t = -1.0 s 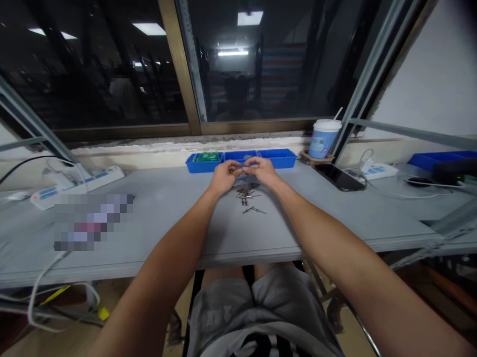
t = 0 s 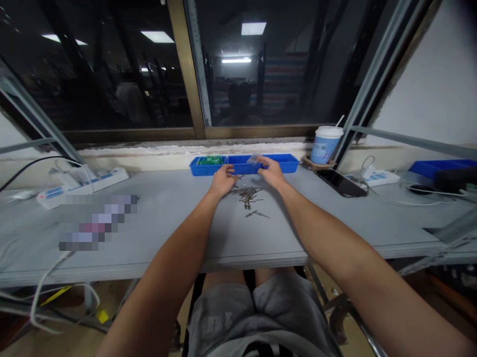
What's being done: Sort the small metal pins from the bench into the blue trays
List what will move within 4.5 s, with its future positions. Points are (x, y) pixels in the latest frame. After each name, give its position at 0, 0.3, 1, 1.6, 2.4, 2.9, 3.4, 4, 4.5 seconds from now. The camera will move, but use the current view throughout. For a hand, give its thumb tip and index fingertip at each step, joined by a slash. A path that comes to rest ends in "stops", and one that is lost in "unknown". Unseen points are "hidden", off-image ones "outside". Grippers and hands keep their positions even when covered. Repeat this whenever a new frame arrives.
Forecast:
small clear plastic bag: hidden hidden hidden (245, 184) (246, 179) (246, 178) (246, 176) (247, 166) (252, 162)
left hand: (238, 177)/(235, 167) (234, 176)/(236, 168) (236, 179)/(239, 172) (237, 185)/(242, 182) (243, 176)/(244, 175) (243, 175)/(242, 173) (244, 173)/(242, 169) (238, 173)/(234, 163) (238, 177)/(238, 170)
right hand: (259, 171)/(254, 158) (257, 173)/(256, 156) (251, 182)/(252, 162) (248, 181)/(247, 182) (244, 173)/(249, 174) (247, 175)/(250, 172) (245, 174)/(250, 171) (253, 172)/(247, 168) (256, 170)/(251, 163)

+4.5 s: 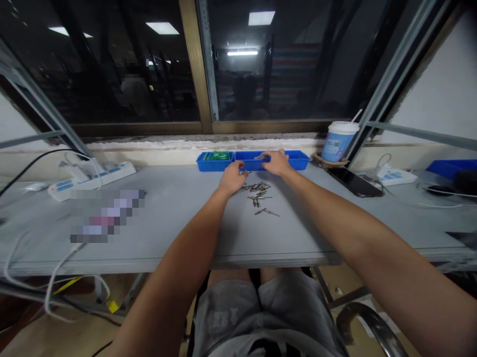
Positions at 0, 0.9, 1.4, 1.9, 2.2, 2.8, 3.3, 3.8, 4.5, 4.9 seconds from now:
small metal pin: hidden hidden hidden (255, 172) (257, 169) (254, 169) (271, 162) hidden hidden hidden
left hand: (245, 172)/(246, 165) (246, 177)/(250, 174) (244, 179)/(247, 177) (253, 176)/(255, 173) (256, 174)/(257, 174) (250, 169)/(250, 176) (243, 172)/(246, 166) (242, 177)/(244, 176) (247, 178)/(248, 181) (250, 181)/(252, 185)
right hand: (263, 165)/(259, 158) (263, 169)/(259, 168) (264, 182)/(263, 185) (255, 170)/(255, 171) (255, 166)/(257, 168) (253, 168)/(257, 171) (270, 166)/(269, 160) (272, 172)/(277, 156) (258, 182)/(255, 180) (259, 184)/(257, 185)

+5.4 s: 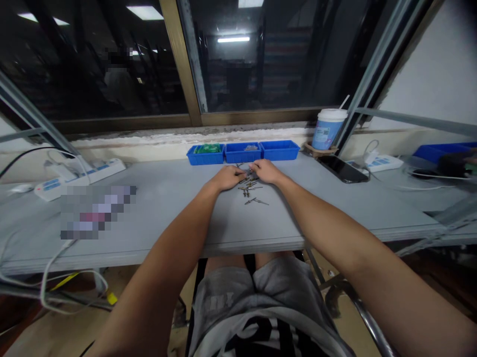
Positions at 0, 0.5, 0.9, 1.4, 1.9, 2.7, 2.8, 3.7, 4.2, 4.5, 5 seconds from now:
small metal pin: hidden (248, 163) (244, 163) (261, 152) hidden hidden hidden hidden hidden hidden hidden
small metal pin: hidden hidden hidden hidden hidden hidden hidden (244, 173) (244, 161) stops
left hand: (247, 175)/(248, 179) (244, 167)/(246, 166) (240, 164)/(242, 169) (239, 167)/(233, 163) (251, 175)/(244, 172) (241, 173)/(242, 172) (241, 174)/(242, 172) (242, 176)/(245, 174) (239, 164)/(240, 165) (237, 162)/(239, 168) (240, 159)/(239, 171)
right hand: (249, 165)/(253, 174) (250, 155)/(254, 169) (244, 160)/(247, 165) (261, 166)/(259, 152) (262, 166)/(268, 147) (246, 176)/(245, 180) (247, 176)/(245, 180) (251, 180)/(241, 173) (242, 161)/(246, 159) (242, 163)/(246, 160) (241, 159)/(246, 160)

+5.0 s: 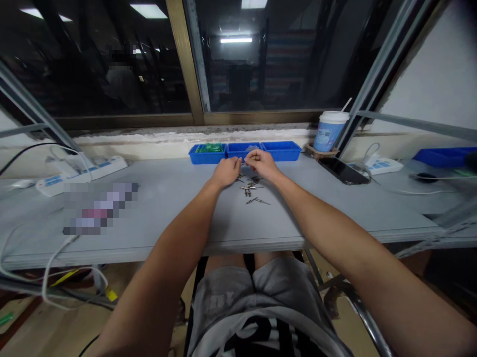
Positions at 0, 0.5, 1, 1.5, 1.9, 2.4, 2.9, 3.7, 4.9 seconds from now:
small metal pin: (244, 161) (266, 152) hidden hidden hidden hidden hidden hidden hidden
small metal pin: hidden hidden hidden hidden hidden (246, 173) (247, 161) (247, 160) hidden
left hand: (242, 159)/(241, 170) (239, 167)/(238, 164) (240, 170)/(240, 172) (246, 174)/(244, 173) (242, 175)/(243, 174) (245, 173)/(247, 173) (246, 166)/(249, 162) (241, 161)/(241, 165) (240, 168)/(239, 167)
right hand: (243, 159)/(248, 160) (264, 159)/(264, 150) (261, 165)/(268, 147) (249, 172)/(249, 163) (248, 175)/(249, 178) (248, 173)/(249, 178) (246, 161)/(248, 162) (246, 159)/(249, 162) (260, 165)/(270, 148)

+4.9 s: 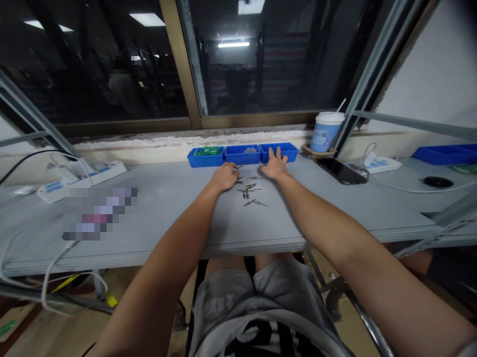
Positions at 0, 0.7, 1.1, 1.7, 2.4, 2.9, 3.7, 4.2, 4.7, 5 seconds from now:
small metal pin: hidden hidden hidden hidden hidden hidden hidden (247, 174) (244, 164) (242, 160)
right hand: (258, 166)/(268, 150) (251, 176)/(249, 174) (290, 154)/(301, 145) (262, 162)/(262, 158) (295, 154)/(302, 148) (304, 160)/(308, 154) (249, 169)/(247, 173) (251, 175)/(252, 178) (245, 162)/(246, 165) (242, 159)/(245, 159)

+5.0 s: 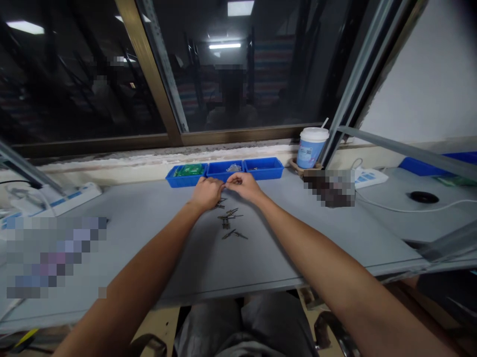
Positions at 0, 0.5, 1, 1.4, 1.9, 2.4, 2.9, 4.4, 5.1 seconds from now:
small metal pin: (225, 184) (230, 183) (241, 168) hidden hidden hidden hidden hidden hidden
small metal pin: hidden hidden hidden hidden (229, 189) (227, 191) (226, 188) (229, 189) (249, 178)
left hand: (223, 185)/(223, 190) (227, 184)/(228, 185) (228, 185)/(226, 181) (231, 191)/(227, 188) (234, 194)/(234, 197) (227, 195)/(233, 191) (228, 190)/(233, 187) (226, 191)/(230, 189) (218, 189)/(221, 182)
right hand: (224, 185)/(227, 184) (231, 184)/(231, 185) (241, 180)/(240, 167) (246, 184)/(252, 164) (248, 183)/(256, 163) unknown

